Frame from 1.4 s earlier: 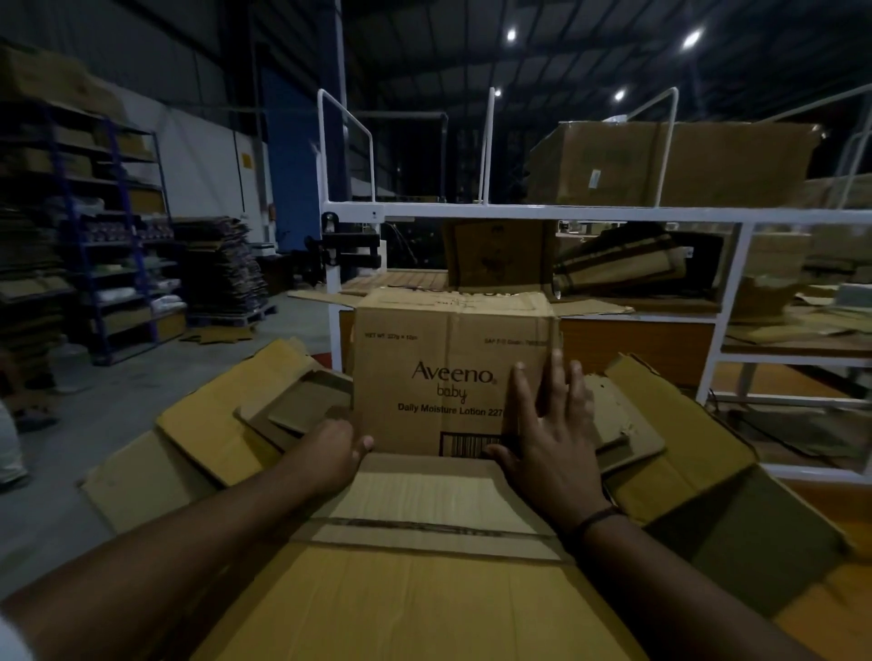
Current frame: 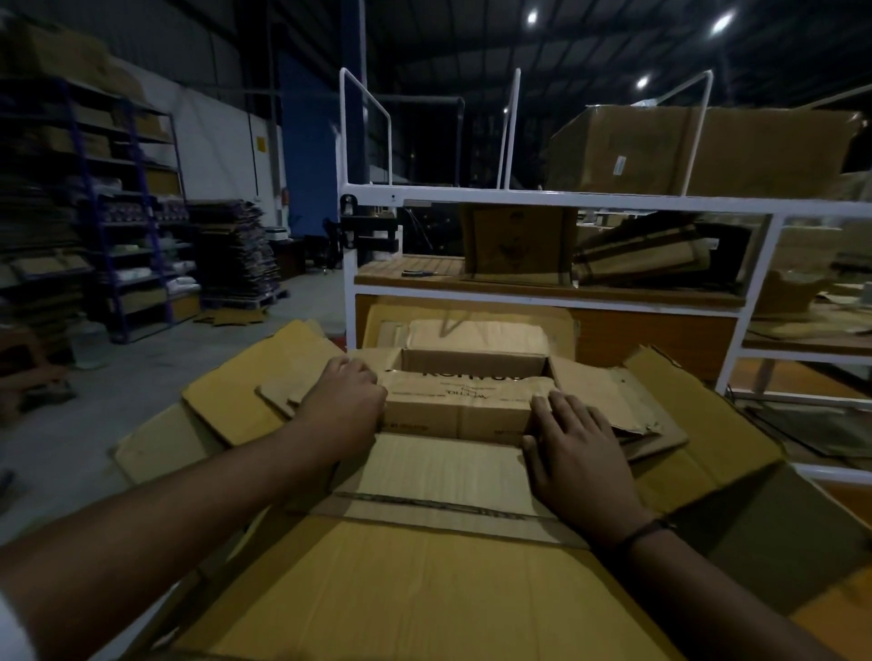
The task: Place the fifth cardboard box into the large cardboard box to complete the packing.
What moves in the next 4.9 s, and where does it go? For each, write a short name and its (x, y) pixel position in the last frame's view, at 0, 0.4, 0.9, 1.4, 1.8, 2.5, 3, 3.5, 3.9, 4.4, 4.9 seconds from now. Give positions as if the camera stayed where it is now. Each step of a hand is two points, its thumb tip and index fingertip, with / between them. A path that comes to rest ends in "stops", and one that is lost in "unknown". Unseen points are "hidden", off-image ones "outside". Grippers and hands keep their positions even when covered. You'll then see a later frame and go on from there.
small brown Aveeno Baby cardboard box: (470, 393) (474, 404) (471, 402) (473, 413) (473, 417) (479, 405) (461, 409) (454, 407) (461, 409) stops
left hand: (374, 412)/(376, 405) (384, 431)/(390, 426) (382, 427)/(384, 396) (376, 367)/(396, 430) (423, 450)/(423, 421) (444, 405)/(425, 368) (398, 379)/(396, 371) (420, 403)/(393, 357) (426, 411)/(394, 356) (428, 409)/(394, 356) (427, 413)/(428, 361)
right hand: (527, 436)/(538, 401) (526, 441)/(531, 449) (507, 434)/(548, 393) (550, 415)/(547, 449) (507, 461)/(508, 431) (469, 411)/(494, 425) (498, 410)/(533, 382) (475, 408)/(489, 371) (496, 405)/(517, 375) (516, 406)/(548, 373) (496, 412)/(509, 373)

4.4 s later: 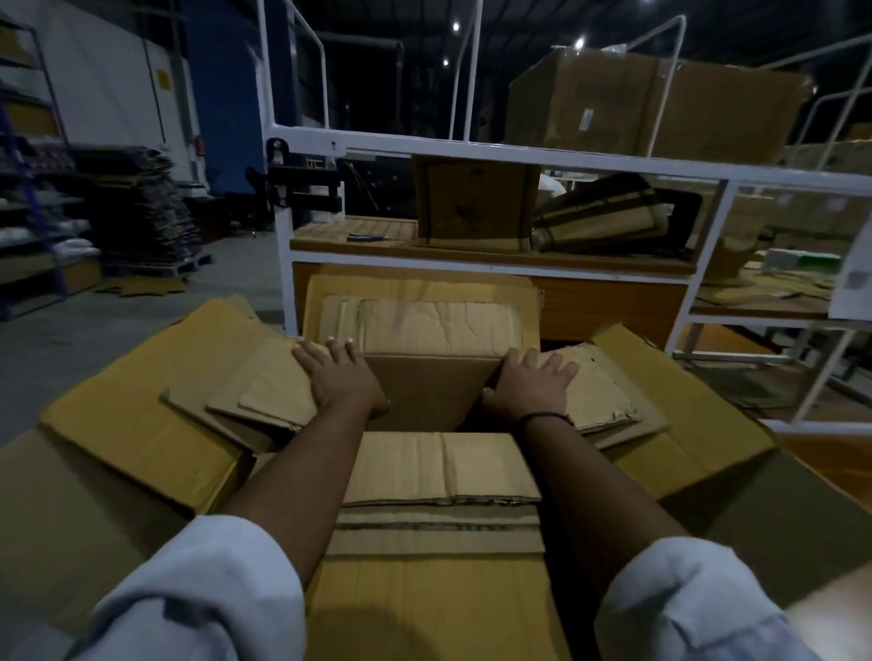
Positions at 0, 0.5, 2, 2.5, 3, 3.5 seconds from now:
small brown Aveeno Baby cardboard box: (429, 395) (429, 394) (454, 413) (443, 406) (442, 425) (451, 471)
left hand: (386, 395)/(344, 335) (387, 399)/(384, 340) (442, 447)/(365, 428) (436, 440)/(371, 418) (412, 474)/(371, 425) (413, 598)/(355, 497)
right hand: (484, 387)/(516, 349) (463, 394)/(475, 350) (448, 444)/(487, 421) (449, 433)/(483, 419) (468, 505)/(486, 446) (498, 590)/(516, 519)

